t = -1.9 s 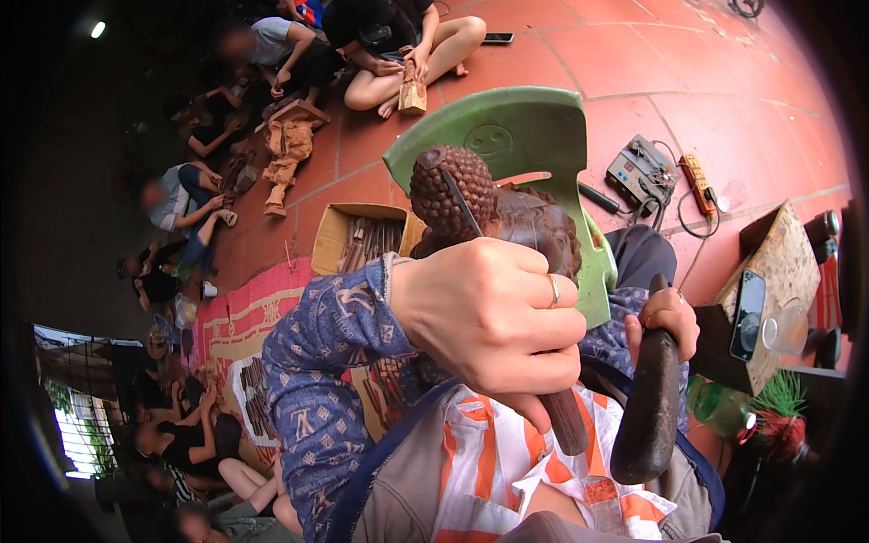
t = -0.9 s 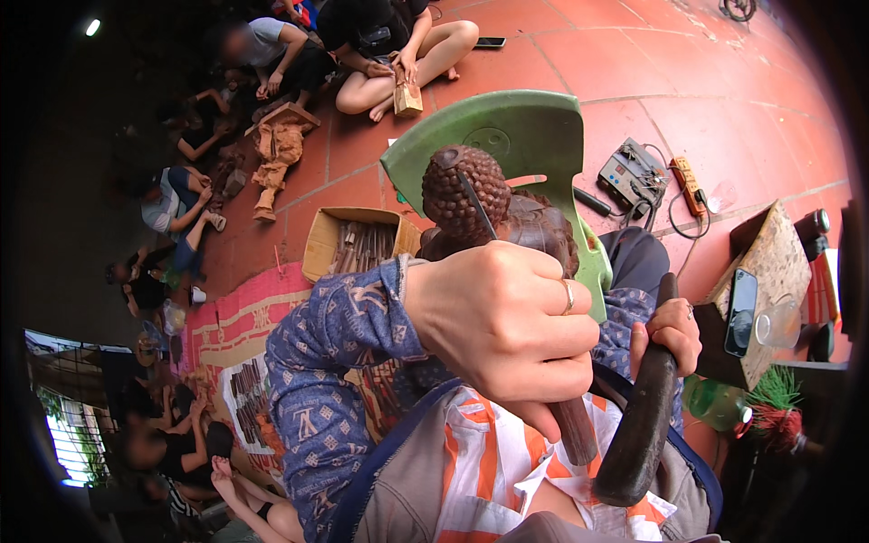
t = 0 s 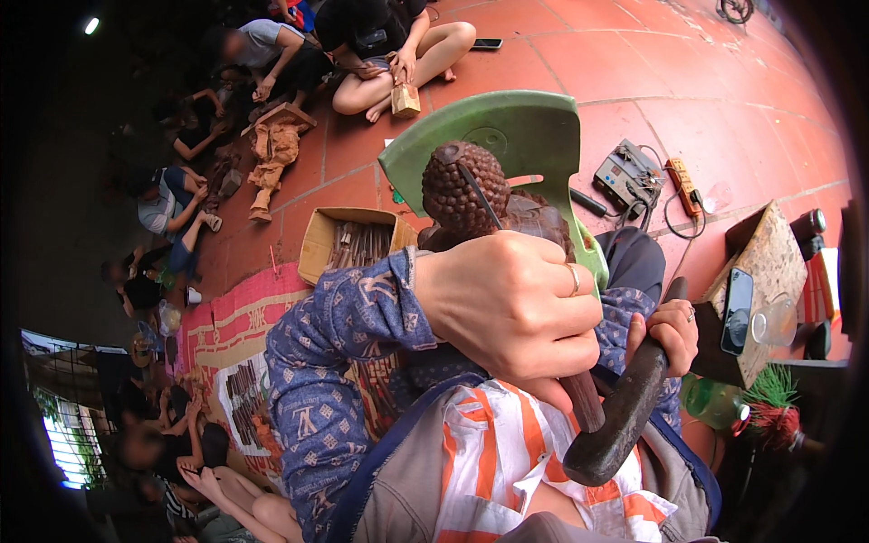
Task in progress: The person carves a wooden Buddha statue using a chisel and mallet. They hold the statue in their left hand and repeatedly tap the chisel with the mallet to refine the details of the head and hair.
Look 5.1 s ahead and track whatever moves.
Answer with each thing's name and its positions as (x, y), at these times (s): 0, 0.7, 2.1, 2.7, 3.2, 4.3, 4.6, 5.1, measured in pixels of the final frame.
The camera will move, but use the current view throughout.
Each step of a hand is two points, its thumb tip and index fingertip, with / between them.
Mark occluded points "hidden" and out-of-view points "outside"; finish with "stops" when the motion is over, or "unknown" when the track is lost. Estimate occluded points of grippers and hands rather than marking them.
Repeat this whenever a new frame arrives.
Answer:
wood-handled chisel: (582, 398) (589, 443) (538, 429) (528, 446) (529, 445) (642, 433) (686, 416) (691, 379)
dark wooden mallet: (633, 394) (674, 421) (653, 367) (633, 388) (591, 421) (658, 410) (690, 391) (721, 343)
left hand: (563, 391)/(560, 334) (568, 454)/(569, 350) (557, 435)/(502, 367) (549, 429)/(484, 370) (551, 425)/(480, 365) (664, 427)/(563, 345) (695, 418)/(582, 326) (649, 357)/(654, 320)
right hand: (636, 311)/(652, 333) (665, 318)/(684, 340) (605, 322)/(625, 321) (602, 328)/(623, 331) (615, 326)/(630, 350) (635, 318)/(657, 328) (641, 313)/(665, 320) (650, 304)/(676, 302)

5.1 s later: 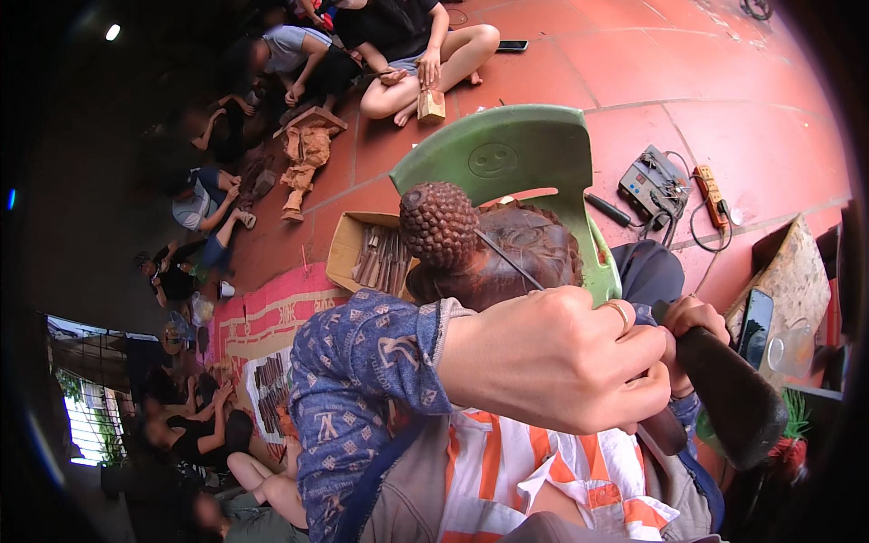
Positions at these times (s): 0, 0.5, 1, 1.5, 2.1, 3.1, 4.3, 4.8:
wood-handled chisel: (661, 428) (677, 275) (711, 225) (652, 282) (692, 297) (673, 354) (657, 323) (697, 349)
dark wooden mallet: (720, 380) (695, 313) (703, 305) (692, 295) (744, 318) (734, 312) (716, 333) (775, 377)
left hand: (622, 398)/(630, 363) (626, 291)/(640, 235) (658, 259)/(661, 183) (610, 301)/(624, 248) (636, 313)/(650, 246) (619, 332)/(643, 301) (606, 321)/(631, 277) (621, 342)/(662, 277)
right hand: (652, 332)/(677, 333) (613, 314)/(618, 293) (623, 310)/(627, 285) (599, 325)/(598, 299) (614, 324)/(624, 310) (643, 311)/(663, 311) (612, 329)/(610, 316) (652, 341)/(666, 326)

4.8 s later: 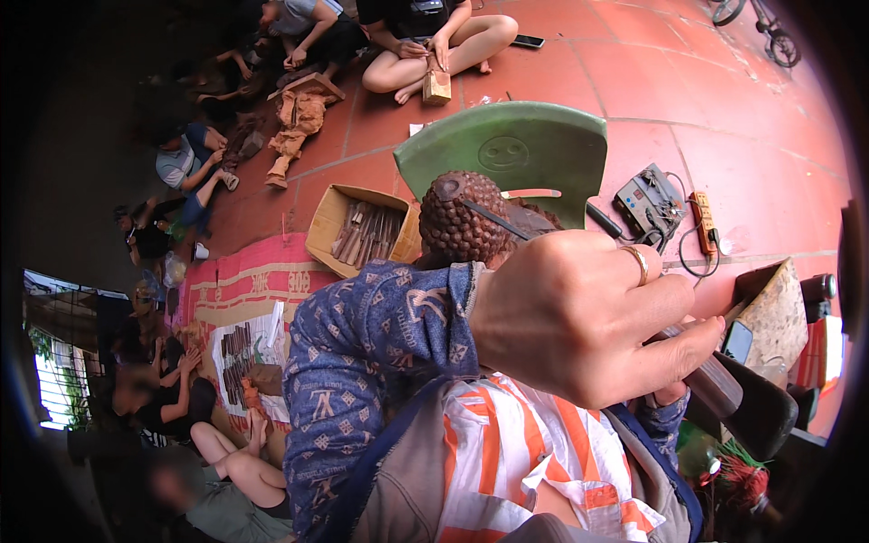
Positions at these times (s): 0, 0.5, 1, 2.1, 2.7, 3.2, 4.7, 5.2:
wood-handled chisel: (709, 381) (679, 443) (676, 419) (683, 443) (667, 438) (679, 458) (638, 428) (655, 457)
dark wooden mallet: (754, 407) (752, 410) (735, 427) (741, 447) (705, 452) (735, 473) (699, 405) (704, 441)
left hand: (638, 366)/(690, 312) (637, 393)/(671, 377) (634, 372)/(660, 352) (640, 379)/(676, 362) (624, 385)/(658, 370) (629, 406)/(672, 380) (589, 377)/(627, 363) (600, 418)/(634, 371)
right hand: (643, 358)/(658, 346) (677, 352)/(698, 352) (656, 355)/(676, 357) (669, 360)/(691, 363) (666, 349)/(685, 358) (675, 355)/(699, 359) (635, 346)/(657, 350) (657, 353)/(679, 364)

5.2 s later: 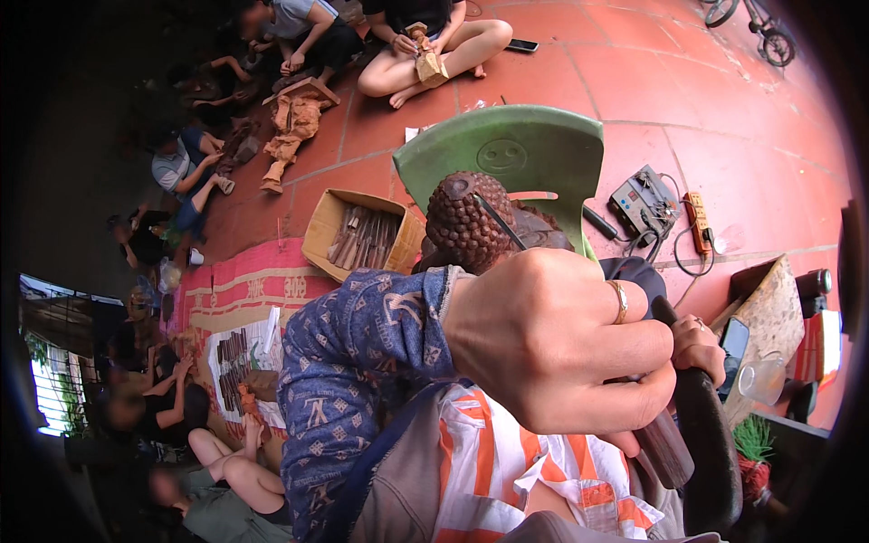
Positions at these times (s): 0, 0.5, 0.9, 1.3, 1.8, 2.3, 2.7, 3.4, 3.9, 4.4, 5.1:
wood-handled chisel: (660, 445) (643, 405) (442, 342) (431, 306) (425, 290) (392, 229) (468, 299) (590, 435) (577, 459) (593, 456) (461, 341)
dark wooden mallet: (706, 434) (727, 398) (642, 236) (609, 227) (613, 235) (586, 280) (686, 252) (712, 338) (721, 403) (683, 446) (595, 226)
dark wooden Buddha statue: (489, 239) (489, 239) (493, 266) (493, 267) (492, 267) (478, 261) (478, 240) (478, 240) (478, 240) (478, 240) (484, 262)
left hand: (604, 409)/(636, 361) (598, 379)/(625, 343) (463, 320)/(441, 282) (457, 304)/(421, 251) (447, 287)/(426, 243) (423, 242)/(421, 209) (471, 345)/(474, 252) (581, 421)/(585, 367) (561, 443)/(551, 379) (577, 452)/(573, 363) (482, 316)/(452, 274)
right hand: (656, 349)/(678, 358) (655, 345)/(677, 346) (586, 281)/(587, 248) (565, 275)/(557, 247) (561, 282)/(557, 262) (523, 336)/(524, 295) (624, 295)/(638, 268) (640, 314)/(663, 307) (661, 341)/(688, 340) (698, 342)/(717, 373) (569, 262)/(571, 240)

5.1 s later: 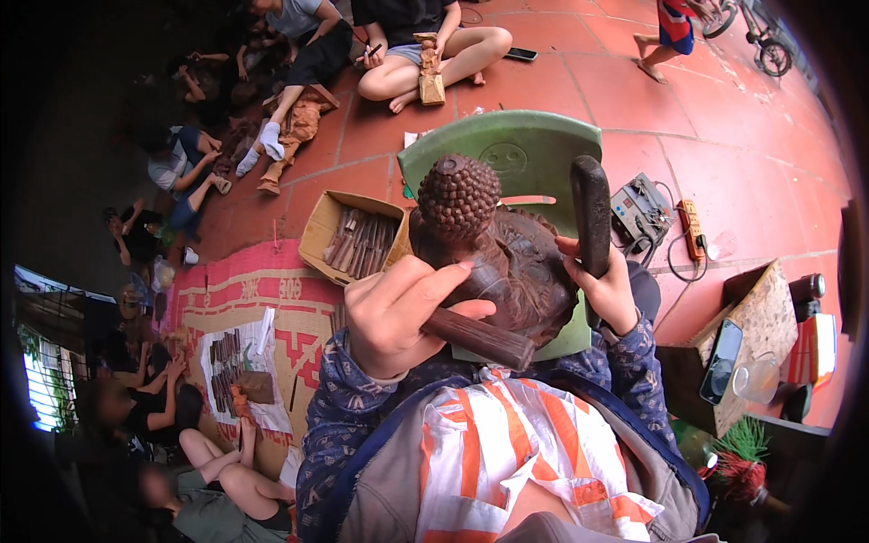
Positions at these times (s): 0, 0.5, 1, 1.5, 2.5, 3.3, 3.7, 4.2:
wood-handled chisel: (464, 334) (463, 294) (452, 280) (424, 261) (588, 423) (565, 422) (553, 401) (553, 420)
dark wooden mallet: (592, 228) (564, 211) (569, 240) (610, 272) (686, 390) (677, 367) (644, 409) (638, 424)
dark wooden Buddha statue: (489, 255) (494, 259) (491, 259) (489, 263) (464, 207) stops
left hand: (485, 309)/(457, 267) (504, 306)/(419, 221) (482, 294)/(434, 210) (453, 288)/(420, 197) (564, 405)/(569, 361) (548, 417)/(547, 344) (544, 402)/(537, 333) (539, 421)/(537, 340)
right hand: (567, 263)/(569, 241) (558, 248)/(562, 224) (561, 281)/(570, 258) (583, 294)/(589, 283) (639, 326)/(660, 327) (622, 318)/(645, 316) (621, 330)/(649, 338) (655, 332)/(682, 358)

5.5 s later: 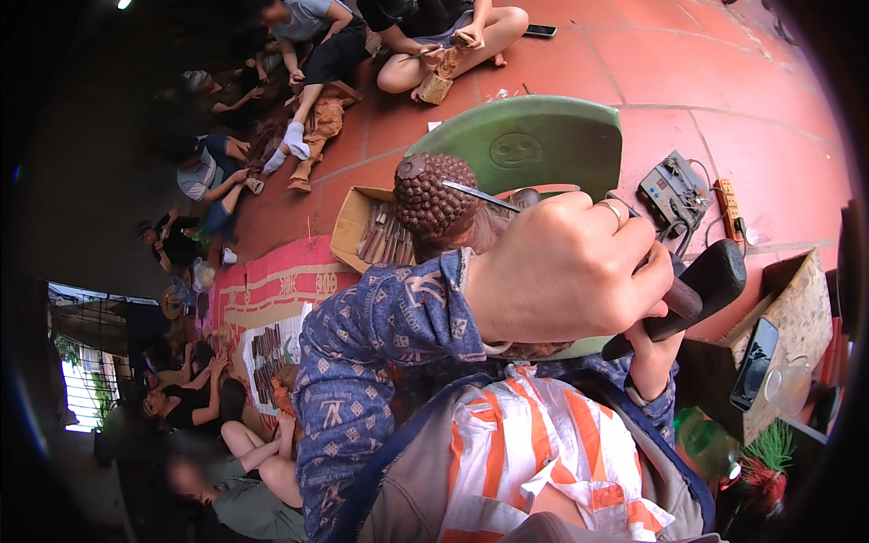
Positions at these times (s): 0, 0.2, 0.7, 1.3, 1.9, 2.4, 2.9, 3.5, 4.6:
wood-handled chisel: (680, 297) (669, 262) (670, 262) (711, 252) (699, 361) (711, 374) (744, 378) (673, 420) (617, 447)
dark wooden mallet: (702, 289) (682, 296) (674, 303) (726, 306) (743, 318) (770, 340) (832, 373) (786, 377) (773, 353)
left hand: (643, 307)/(643, 255) (629, 279)/(620, 239) (630, 277)/(615, 240) (657, 276)/(652, 218) (626, 342)/(656, 287) (656, 355)/(669, 281) (679, 384)/(686, 273) (631, 387)/(647, 330) (582, 405)/(615, 381)
right hand: (626, 312)/(645, 291) (619, 311)/(633, 305) (614, 310)/(627, 297) (646, 299)/(674, 268) (655, 301)/(674, 303) (692, 296)/(712, 295) (754, 298)/(775, 288) (724, 305)/(749, 314) (709, 306)/(727, 313)

